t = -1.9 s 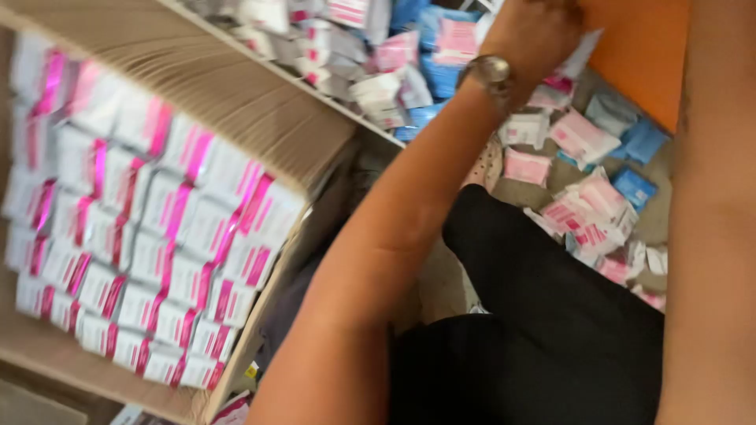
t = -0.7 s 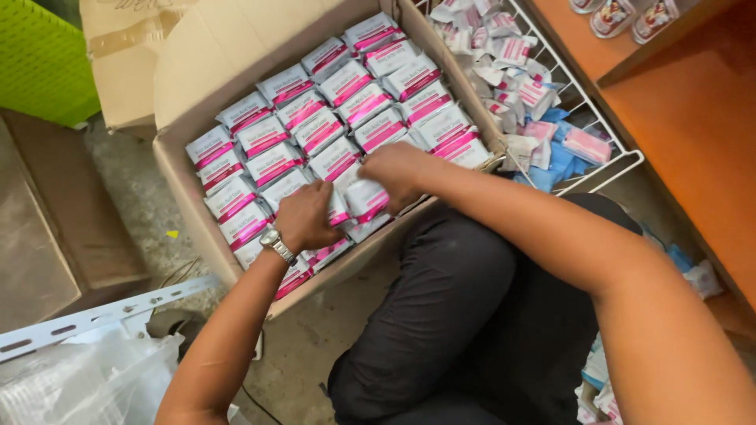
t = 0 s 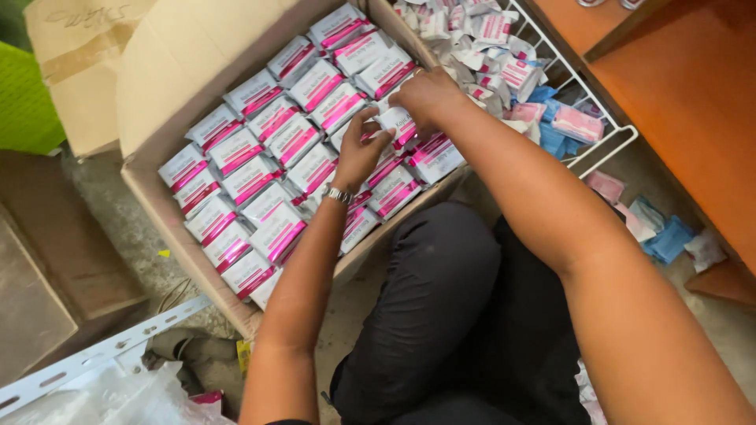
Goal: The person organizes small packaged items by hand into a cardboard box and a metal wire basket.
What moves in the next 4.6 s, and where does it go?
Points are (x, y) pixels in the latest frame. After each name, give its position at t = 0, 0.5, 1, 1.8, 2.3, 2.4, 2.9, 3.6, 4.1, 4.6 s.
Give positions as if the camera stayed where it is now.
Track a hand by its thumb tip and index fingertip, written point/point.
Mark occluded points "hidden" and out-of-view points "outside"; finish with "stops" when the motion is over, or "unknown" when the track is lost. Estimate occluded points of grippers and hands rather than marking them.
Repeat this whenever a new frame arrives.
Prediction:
white and pink soap packet: (397, 125) (421, 122) (418, 126) stops
white and pink soap packet: (340, 198) (340, 198) (348, 188) (393, 89) (402, 93) (405, 96) (384, 103) stops
white and pink soap packet: (279, 233) (279, 233) (279, 233) (279, 233) (279, 233) (279, 233) (271, 234) (260, 235) (343, 143) (360, 59)
left hand: (394, 136)/(376, 109) (417, 140)/(398, 114) (352, 217)/(330, 175) (391, 121)/(369, 89) (424, 122)/(403, 84) (432, 122)/(406, 82) (367, 200)/(331, 133) (288, 257)/(258, 221) (352, 173)/(325, 130) (366, 79)/(354, 45)
right hand: (420, 136)/(389, 104) (441, 115)/(421, 104) (440, 119)/(419, 109) (435, 95)/(408, 83) (440, 101)/(418, 90) (440, 107)/(413, 98) (439, 111)/(413, 103) (363, 163)/(336, 148) (381, 146)/(359, 129) (404, 92)/(372, 68)

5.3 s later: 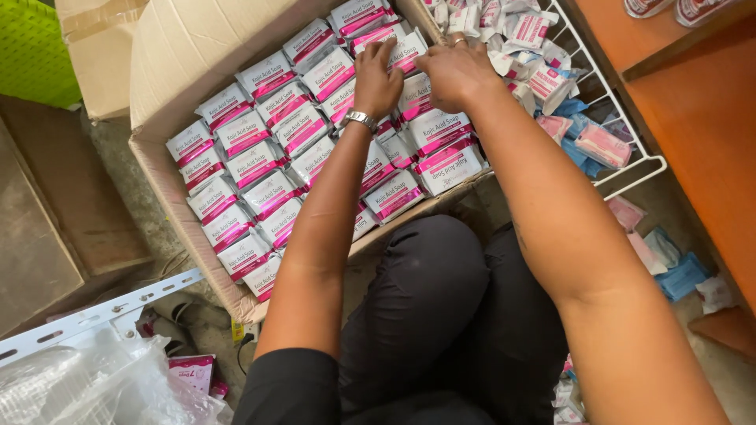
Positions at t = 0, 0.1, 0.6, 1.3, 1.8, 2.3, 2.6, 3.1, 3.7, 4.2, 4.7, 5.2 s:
white and pink soap packet: hidden hidden hidden (344, 67) (390, 35) (372, 29) stops
blue soap packet: hidden hidden hidden hidden hidden hidden hidden hidden hidden hidden (521, 60) (488, 52)
left hand: (395, 71)/(393, 39) (389, 78)/(392, 42) (388, 147)/(372, 82) (351, 93)/(326, 55) (398, 49)/(376, 15) (413, 60)/(373, 17) (406, 65)/(376, 20) (404, 70)/(378, 23) (400, 76)/(373, 27) (454, 63)/(443, 22) (527, 79)/(508, 46) (511, 55)/(492, 45)
right hand: (445, 86)/(419, 60) (448, 90)/(416, 62) (447, 98)/(417, 79) (441, 105)/(415, 83) (439, 101)/(415, 83) (479, 47)/(461, 42) (548, 101)/(552, 105) (542, 122)/(559, 105) (541, 118)/(543, 113) (564, 114)/(567, 109) (538, 108)/(532, 103) (540, 85)/(546, 103)

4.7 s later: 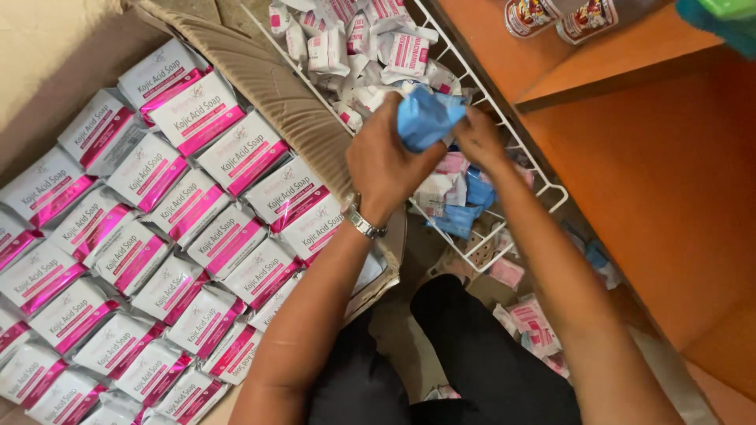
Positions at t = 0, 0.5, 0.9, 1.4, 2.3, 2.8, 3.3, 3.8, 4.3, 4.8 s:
blue soap packet: hidden hidden hidden hidden (429, 105) (431, 101) (425, 98) (416, 99) (424, 100) (465, 107)
blue soap packet: hidden hidden hidden hidden hidden hidden hidden hidden (542, 151) (566, 132)
blue soap packet: (425, 118) (380, 111) (386, 115) (393, 119) (402, 133) (406, 132) (400, 128) (397, 128) (400, 134) (409, 163)
left hand: (439, 144)/(404, 99) (412, 118)/(383, 95) (438, 130)/(391, 85) (440, 132)/(414, 95) (421, 144)/(423, 104) (428, 146)/(426, 103) (421, 143)/(420, 104) (420, 141)/(418, 105) (426, 142)/(426, 104) (379, 187)/(419, 126)
right hand: (452, 121)/(445, 112) (451, 103)/(462, 122) (472, 115)/(450, 124) (455, 239)/(470, 215) (489, 161)/(476, 140) (471, 199)/(478, 145) (469, 195)/(467, 157) (464, 185)/(462, 159) (531, 179)/(515, 147) (592, 111)/(506, 62)

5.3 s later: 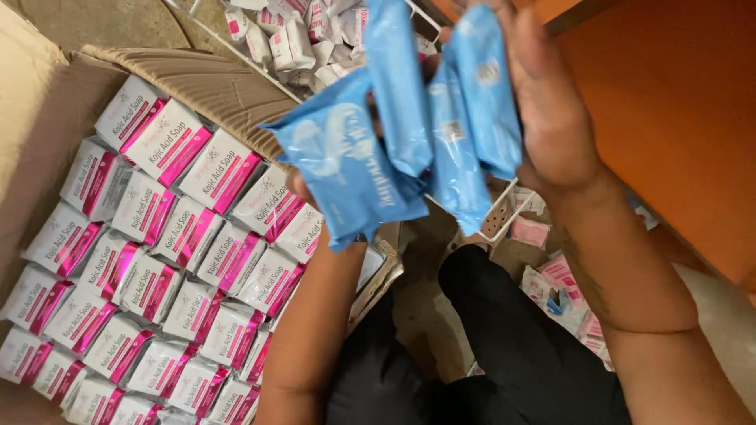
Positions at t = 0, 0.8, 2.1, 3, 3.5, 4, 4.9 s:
blue soap packet: hidden hidden hidden (393, 83) (348, 90) (244, 241) (217, 248)
blue soap packet: hidden hidden hidden hidden (551, 109) (305, 275) (280, 276)
blue soap packet: (487, 92) hidden hidden (490, 149) (466, 167) (276, 335) hidden
blue soap packet: (455, 153) hidden hidden (446, 149) (409, 180) (265, 383) hidden
blue soap packet: hidden hidden hidden (340, 156) (291, 184) (223, 343) (196, 369)
right hand: (545, 33)/(451, 1) (519, 92)/(475, 59) (502, 192)/(501, 168) (500, 145)/(504, 112) (500, 185)/(504, 146) (294, 405)/(322, 343) (268, 325)/(241, 302)

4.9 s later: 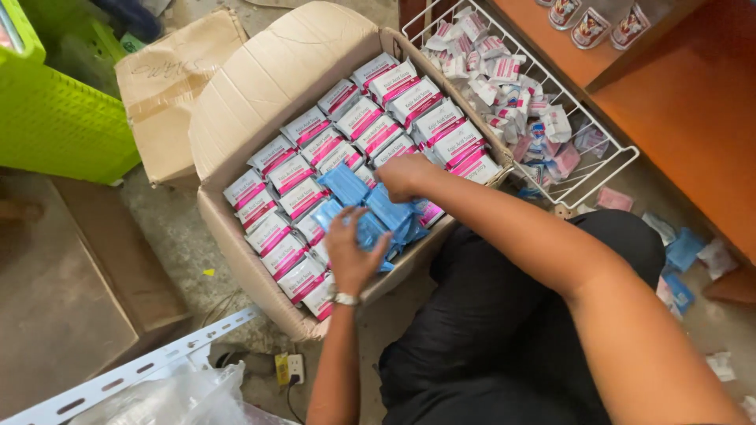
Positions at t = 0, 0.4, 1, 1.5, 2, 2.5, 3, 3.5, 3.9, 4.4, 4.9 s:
blue soap packet: (344, 184) (344, 184) (369, 105) (376, 70) (386, 68) (406, 79) stops
blue soap packet: (390, 207) (428, 196) (428, 196) (428, 196) (428, 196) (428, 196) (430, 185) (425, 184) (436, 176) (454, 213) (476, 215)
blue soap packet: (334, 218) (355, 222) stops
left hand: (389, 237)/(358, 207) (433, 223)/(410, 182) (374, 108)/(363, 94) (372, 75)/(365, 71) (390, 72)/(356, 86) (382, 101)/(354, 91) (430, 203)/(421, 169) (426, 203)/(405, 180) (436, 202)/(414, 198) (400, 242)/(404, 203) (403, 256)/(409, 217)
right hand: (400, 193)/(383, 181) (407, 143)/(400, 134) (401, 122)/(396, 90) (417, 135)/(401, 97) (422, 139)/(404, 95) (419, 129)/(404, 102) (427, 148)/(422, 139) (430, 175)/(424, 158) (428, 182)/(422, 167) (434, 215)/(427, 206) (428, 209)/(423, 204)

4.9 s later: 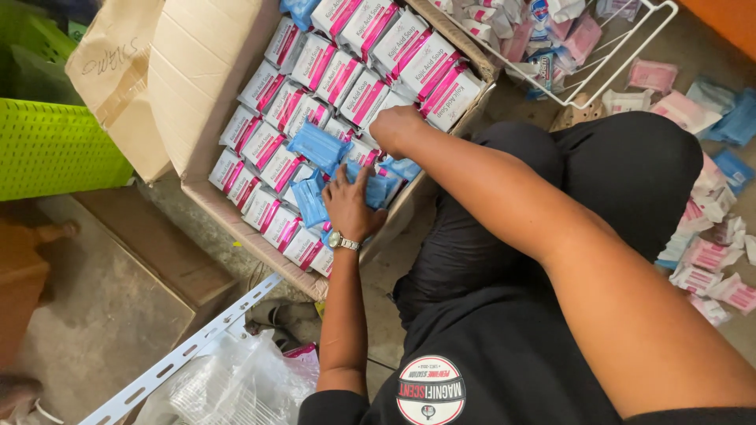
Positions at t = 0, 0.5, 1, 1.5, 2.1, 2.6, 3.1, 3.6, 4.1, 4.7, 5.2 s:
blue soap packet: (369, 185) (354, 179) (350, 153) (365, 153) (383, 158) (383, 151) stops
blue soap packet: (318, 146) (318, 146) (318, 146) (318, 146) (318, 146) (322, 158) (308, 147) (327, 123) (326, 98) (339, 132) (354, 126)
left hand: (380, 211)/(370, 168) (343, 208)/(338, 152) (331, 175)/(327, 145) (367, 174)/(332, 145) (400, 190)/(357, 147) (341, 165)/(299, 143) (315, 143)/(291, 126) (294, 128)/(329, 116) (312, 119)/(319, 112) (347, 141)/(326, 112) (350, 125)/(334, 116)
right hand: (396, 144)/(391, 139) (368, 149)/(346, 141) (347, 156)/(345, 111) (363, 148)/(351, 144) (378, 141)/(377, 139) (385, 130)/(381, 130) (377, 121)/(365, 121) (340, 119)/(325, 60) (338, 107)/(335, 76) (354, 131)/(345, 124) (375, 112)/(357, 105)

